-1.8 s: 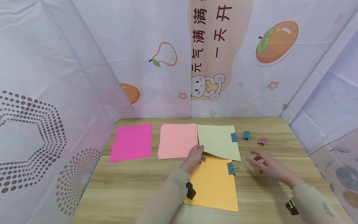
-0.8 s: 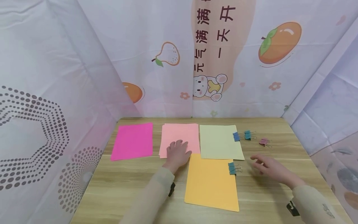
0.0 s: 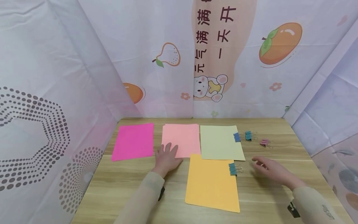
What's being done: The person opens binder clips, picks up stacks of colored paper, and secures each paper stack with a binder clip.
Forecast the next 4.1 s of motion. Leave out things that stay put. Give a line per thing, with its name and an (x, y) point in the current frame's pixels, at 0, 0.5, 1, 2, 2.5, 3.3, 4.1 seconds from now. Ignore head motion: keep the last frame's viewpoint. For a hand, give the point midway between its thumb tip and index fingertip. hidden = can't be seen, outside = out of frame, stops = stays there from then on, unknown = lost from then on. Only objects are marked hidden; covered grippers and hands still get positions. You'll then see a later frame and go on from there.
right hand: (254, 164) (254, 165) (255, 165) (260, 153) (259, 145) (255, 138) (253, 142)

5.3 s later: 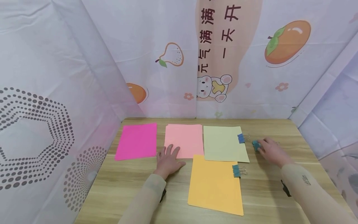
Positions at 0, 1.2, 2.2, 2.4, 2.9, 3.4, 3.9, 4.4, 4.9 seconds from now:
teal binder clip: (256, 145) (257, 156) (259, 157) (259, 158) (262, 158) stops
right hand: (259, 147) (259, 153) (262, 157) (262, 159) (264, 160) (264, 160) (265, 160) (264, 162) (262, 161)

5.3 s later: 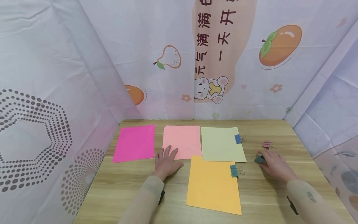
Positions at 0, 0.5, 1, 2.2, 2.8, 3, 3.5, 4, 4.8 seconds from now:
right hand: (260, 160) (262, 161) (261, 163) (263, 170) (264, 170) (264, 169) (261, 169) (258, 168) (256, 168)

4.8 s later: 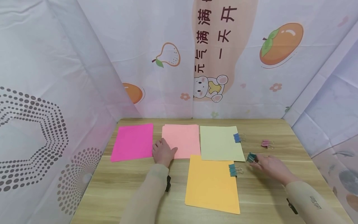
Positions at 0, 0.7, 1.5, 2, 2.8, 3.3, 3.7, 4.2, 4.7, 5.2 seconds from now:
salmon pink paper stack: (180, 141) (179, 142) (180, 144) (180, 145) (179, 148) (179, 149) (179, 150) (179, 150) (178, 150) (175, 147)
left hand: (168, 144) (166, 147) (165, 150) (164, 153) (161, 154) (160, 151) (159, 149) (159, 151) (158, 154) (155, 150)

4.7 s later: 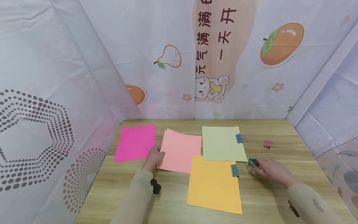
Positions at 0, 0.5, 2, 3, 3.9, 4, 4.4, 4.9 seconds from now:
salmon pink paper stack: (180, 151) (177, 148) (179, 140) (191, 149) (200, 155) stops
teal binder clip: (252, 162) (252, 162) (244, 159) (233, 155) (230, 155) stops
left hand: (160, 154) (157, 151) (160, 146) (172, 152) (178, 154) stops
right hand: (255, 170) (255, 170) (248, 168) (239, 164) stops

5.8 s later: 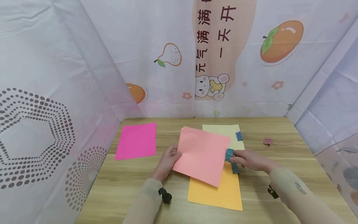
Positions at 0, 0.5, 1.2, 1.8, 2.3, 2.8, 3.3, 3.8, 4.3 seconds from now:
salmon pink paper stack: (202, 156) (203, 156) (204, 155) (203, 154) (200, 153) (197, 150) (190, 145) (184, 144) (180, 143)
teal binder clip: (229, 156) (228, 155) (226, 154) (225, 153) (222, 150) (218, 146) (210, 140) (202, 140) (197, 138)
left hand: (180, 153) (181, 153) (182, 153) (182, 153) (179, 152) (176, 151) (170, 149) (165, 149) (161, 147)
right hand: (235, 163) (233, 163) (231, 162) (231, 160) (230, 153) (235, 150) (244, 150) (252, 152) (257, 155)

